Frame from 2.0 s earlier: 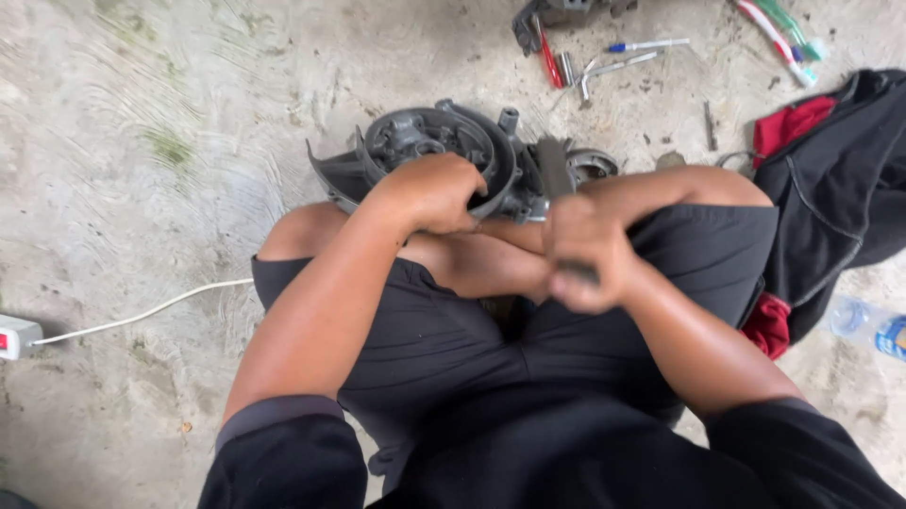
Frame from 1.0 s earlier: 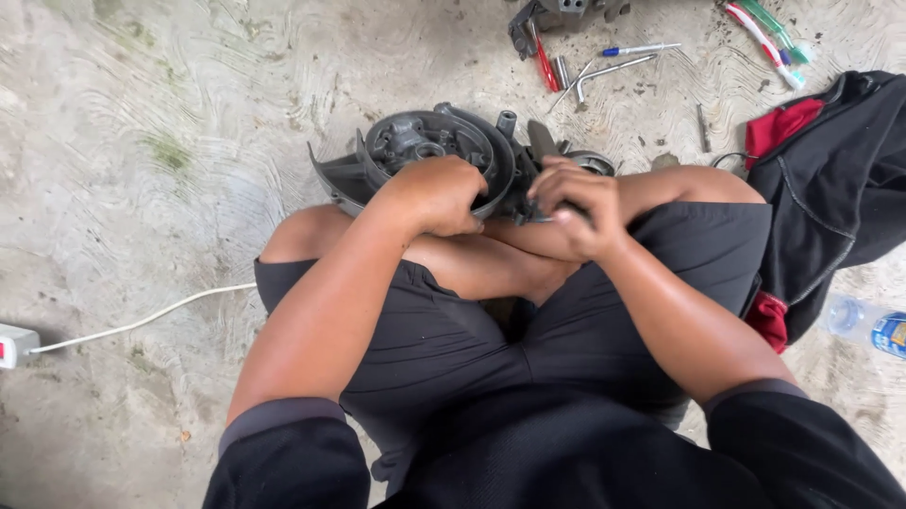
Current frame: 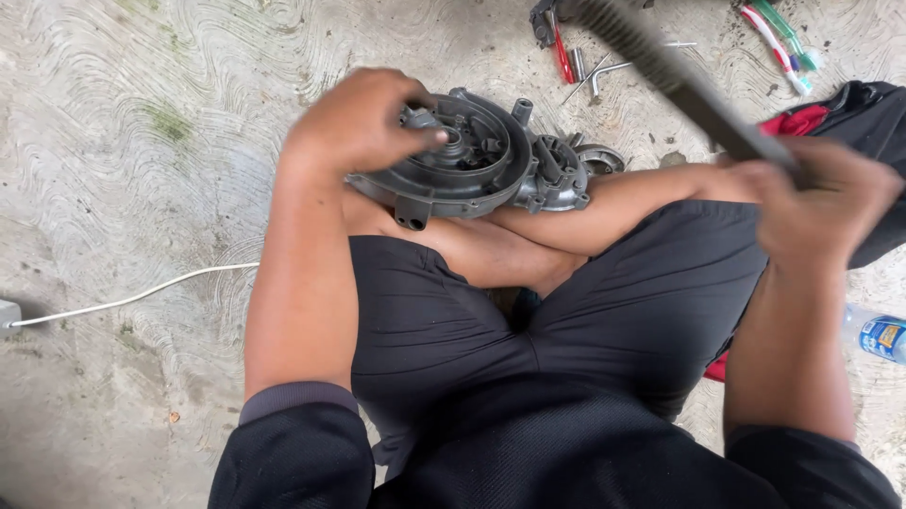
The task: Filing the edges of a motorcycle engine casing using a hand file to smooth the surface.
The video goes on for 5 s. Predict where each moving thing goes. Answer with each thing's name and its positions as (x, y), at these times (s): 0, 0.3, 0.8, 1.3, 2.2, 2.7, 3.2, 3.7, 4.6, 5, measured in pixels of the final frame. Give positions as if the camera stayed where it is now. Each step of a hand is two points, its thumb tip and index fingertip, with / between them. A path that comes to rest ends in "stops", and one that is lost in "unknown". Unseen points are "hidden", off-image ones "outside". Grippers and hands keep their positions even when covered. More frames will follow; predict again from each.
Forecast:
long flat hand file: (694, 96) (557, 178) (530, 173) (569, 193) (539, 170) (550, 190) (545, 196) (524, 173) (528, 158) (548, 165)
left hand: (433, 141)/(425, 107) (462, 178)/(450, 128) (467, 186)/(467, 167) (460, 193)/(464, 167) (463, 193)/(466, 169) (466, 197)/(464, 168) (469, 195)/(468, 166) (470, 190)/(472, 167) (504, 214)/(473, 158) (481, 185)/(474, 168)
right hand: (744, 153)/(779, 137) (597, 237)/(586, 181) (566, 206)/(550, 184) (626, 230)/(598, 200) (569, 211)/(550, 181) (578, 236)/(559, 202) (578, 247)/(553, 203) (550, 231)/(535, 185) (560, 207)/(538, 164) (586, 209)/(559, 175)

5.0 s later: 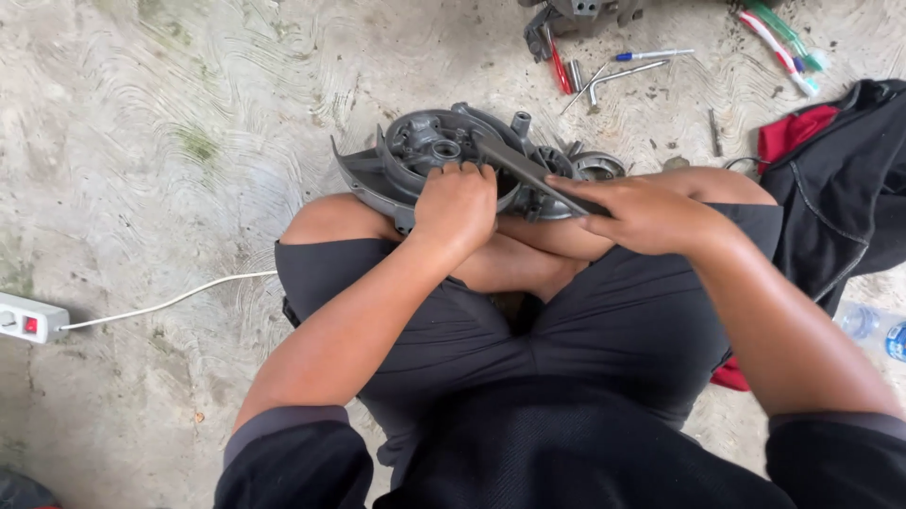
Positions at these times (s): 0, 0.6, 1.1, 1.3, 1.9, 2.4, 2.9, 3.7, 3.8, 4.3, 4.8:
gray metal engine casing: (462, 158) (464, 160) (456, 161) (459, 162) (460, 158) (462, 167) (466, 159) (482, 157) (477, 156) (477, 154) (464, 162)
long flat hand file: (546, 180) (543, 174) (538, 172) (556, 189) (543, 189) (537, 199) (531, 197) (533, 227) (500, 213) (528, 197) (527, 195)
left hand: (484, 200)/(476, 183) (480, 197)/(476, 187) (479, 199)/(472, 187) (479, 200)/(475, 191) (493, 214)/(478, 186) (485, 209)/(474, 187) (489, 229)/(464, 182) (451, 235)/(437, 170) (453, 230)/(433, 166) (462, 231)/(440, 167) (480, 234)/(459, 182)
right hand: (585, 222)/(559, 188) (577, 207)/(553, 175) (568, 210)/(548, 180) (587, 216)/(564, 189) (568, 220)/(549, 190) (559, 232)/(547, 204) (560, 230)/(553, 207) (563, 281)/(558, 255) (534, 265)/(530, 240) (552, 247)/(548, 221) (558, 234)/(512, 216)

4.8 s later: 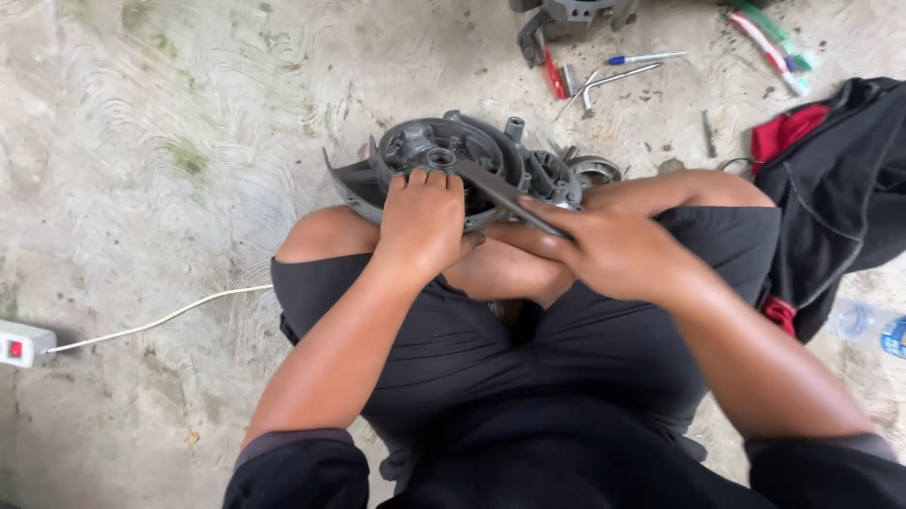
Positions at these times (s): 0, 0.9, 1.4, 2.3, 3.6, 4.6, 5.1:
long flat hand file: (518, 204) (546, 206) (535, 203) (552, 193) (545, 188) (536, 191) (521, 192)
left hand: (473, 241)/(450, 188) (483, 224)/(462, 186) (479, 239)/(462, 191) (485, 234)/(462, 199) stops
right hand: (550, 243)/(504, 225) (582, 246)/(555, 207) (562, 236)/(550, 208) (591, 230)/(568, 195) (573, 224)/(551, 191) (568, 229)/(546, 196) (556, 228)/(532, 193)

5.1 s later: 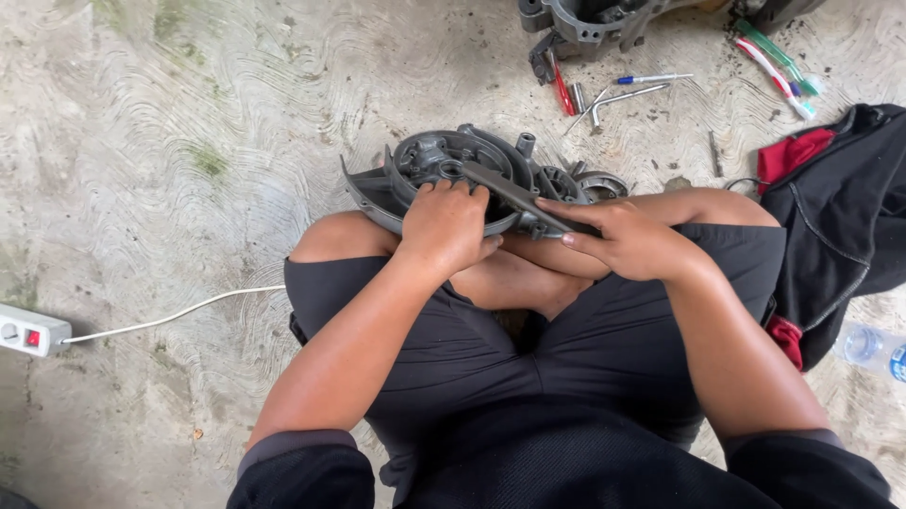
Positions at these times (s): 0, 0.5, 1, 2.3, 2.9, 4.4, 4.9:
long flat hand file: (532, 204) (529, 205) (552, 216) (543, 221) (535, 221) (575, 180) (549, 220)
right hand: (566, 238)/(542, 205) (569, 238)/(543, 205) (575, 250)/(555, 219) (566, 253)/(550, 220) (566, 272)/(555, 229) (595, 252)/(593, 187) (582, 261)/(572, 240)

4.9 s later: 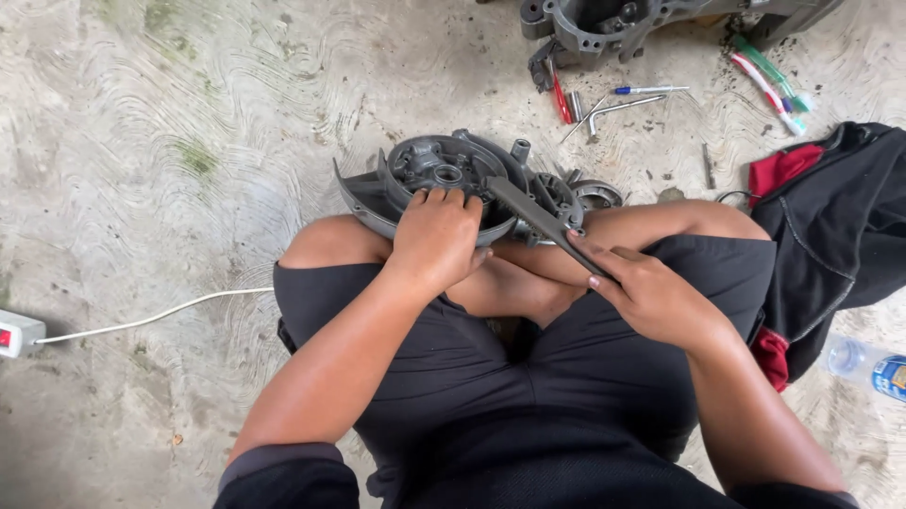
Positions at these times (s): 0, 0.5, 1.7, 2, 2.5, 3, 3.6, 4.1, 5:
gray metal engine casing: (462, 185) (460, 186) (467, 185) (465, 182) (484, 125) (501, 102) (523, 106) (535, 120) (534, 117)
long flat hand file: (549, 229) (545, 224) (546, 206) (544, 204) (563, 175) (594, 146) (614, 154) (596, 178) (610, 162)
left hand: (480, 255)/(470, 206) (479, 255)/(469, 204) (375, 178)/(323, 177) (384, 175)/(357, 185) (406, 58)/(379, 26) (473, 65)/(490, 3) (556, 98)/(552, 43) (533, 94)/(509, 96) (566, 124)/(514, 92)
right hand: (582, 271)/(572, 249) (579, 260)/(563, 230) (570, 238)/(564, 211) (570, 243)/(567, 214) (588, 234)/(583, 189) (606, 222)/(616, 174) (625, 234)/(635, 184) (612, 244)/(619, 196) (624, 234)/(632, 182)

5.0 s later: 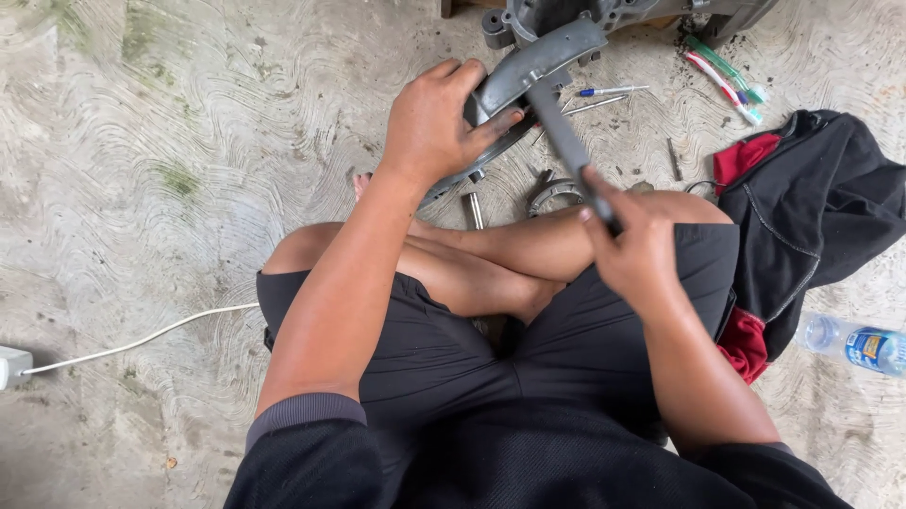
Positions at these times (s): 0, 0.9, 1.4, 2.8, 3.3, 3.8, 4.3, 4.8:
long flat hand file: (571, 151) (606, 137) (557, 157) (533, 170) (563, 144) (579, 138) (587, 134) (598, 136)
left hand: (526, 115)/(478, 91) (518, 126)/(476, 87) (497, 82)/(474, 92) (512, 103)/(474, 87) (519, 107)/(478, 80) (497, 114)/(482, 67) (494, 110)/(479, 66) (497, 127)/(483, 81)
right hand: (589, 217)/(592, 168) (615, 201)/(622, 155) (577, 226)/(577, 175) (558, 224)/(555, 177) (579, 200)/(587, 154) (596, 206)/(602, 158) (604, 198)/(610, 152) (613, 198)/(619, 156)

